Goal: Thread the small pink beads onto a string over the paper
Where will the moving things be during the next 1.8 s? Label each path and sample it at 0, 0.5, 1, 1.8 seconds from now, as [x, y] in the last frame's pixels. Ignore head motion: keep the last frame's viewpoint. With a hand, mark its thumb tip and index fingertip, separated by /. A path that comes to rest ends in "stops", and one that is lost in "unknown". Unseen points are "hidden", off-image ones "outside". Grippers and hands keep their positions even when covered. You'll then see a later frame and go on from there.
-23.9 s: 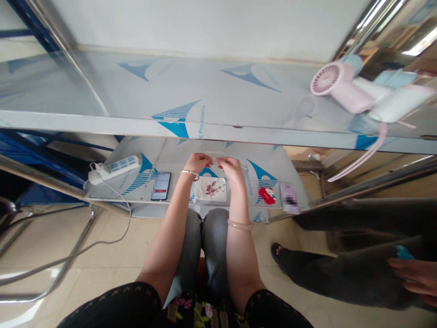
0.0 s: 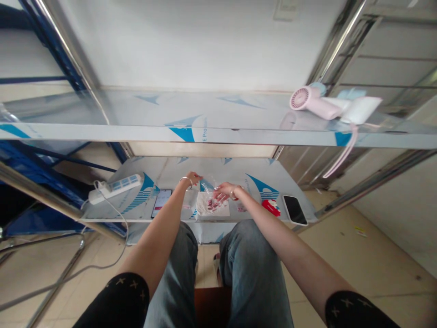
left hand: [202, 180]/[200, 182] [207, 186]/[207, 188] [201, 183]/[202, 184] [203, 182]/[204, 182]
right hand: [212, 193]/[213, 194] [208, 183]/[210, 186] stops

